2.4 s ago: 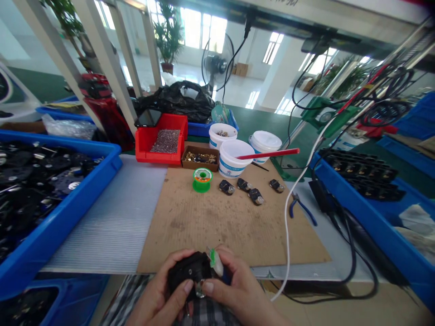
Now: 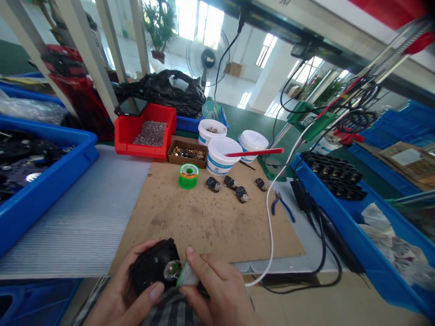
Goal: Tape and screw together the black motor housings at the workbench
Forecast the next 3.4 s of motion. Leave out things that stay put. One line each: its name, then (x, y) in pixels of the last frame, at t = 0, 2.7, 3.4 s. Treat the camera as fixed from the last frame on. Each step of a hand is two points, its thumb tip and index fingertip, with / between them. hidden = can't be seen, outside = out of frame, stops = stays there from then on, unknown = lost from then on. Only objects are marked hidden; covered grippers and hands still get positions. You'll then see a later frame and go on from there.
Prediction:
black housing cover with silver motor: hidden (163, 255) (197, 219)
test probe with white cable: (190, 276) hidden (186, 248)
right hand: (186, 285)/(183, 253) (163, 266)/(173, 261) (190, 261)/(183, 260)

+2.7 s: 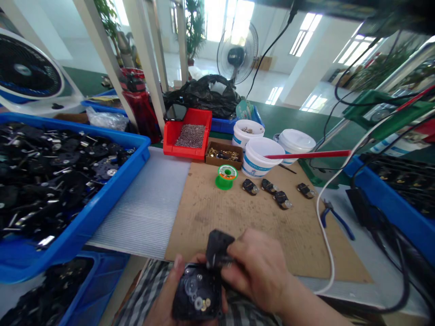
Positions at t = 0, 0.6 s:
black housing cover with silver motor: (220, 250) (244, 219)
right hand: (226, 260)/(226, 257) (242, 260)/(234, 257)

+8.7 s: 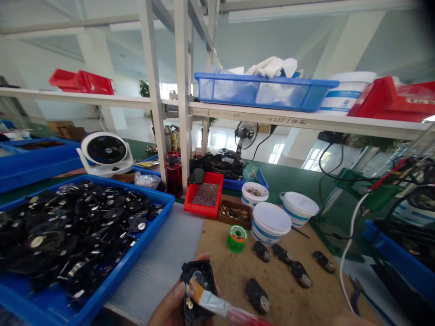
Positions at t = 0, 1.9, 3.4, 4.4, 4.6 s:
black motor gear housing: hidden (214, 310) hidden outside outside
black housing cover with silver motor: (258, 295) (251, 297) hidden outside outside

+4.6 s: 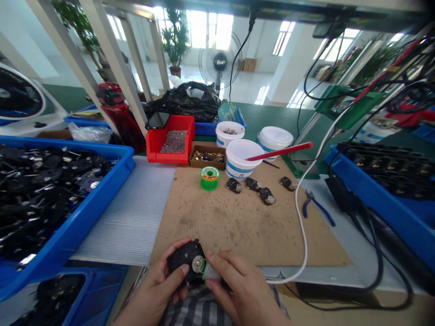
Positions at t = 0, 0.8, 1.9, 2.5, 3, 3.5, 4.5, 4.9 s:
black motor gear housing: (186, 260) (188, 262) (188, 259) (183, 256) hidden hidden (174, 232) (176, 235)
black housing cover with silver motor: (192, 258) (196, 259) (195, 258) (191, 256) hidden hidden (173, 234) (176, 236)
test probe with white cable: (213, 273) (218, 275) (211, 272) (206, 269) (224, 239) (237, 216) stops
green solder spool: (209, 177) (209, 177) (209, 177) (209, 177) (207, 177) (181, 235) (171, 239) (167, 242)
left hand: (192, 260)/(189, 242) (197, 264)/(189, 243) (193, 253)/(190, 241) (188, 252)/(186, 238) unknown
right hand: (213, 279)/(205, 258) (217, 280)/(210, 256) (213, 264)/(212, 281) (209, 261)/(207, 273) (210, 185)/(213, 164) (178, 260)/(173, 214) (181, 209)/(181, 213) (180, 217)/(175, 223)

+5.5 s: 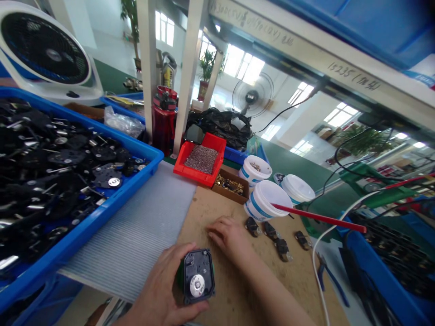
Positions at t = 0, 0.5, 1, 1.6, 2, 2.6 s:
right hand: (213, 233)/(208, 230) (210, 230)/(209, 232) (197, 252)/(196, 257) (191, 258)/(189, 262) (221, 228)/(217, 224) (218, 239)/(217, 244)

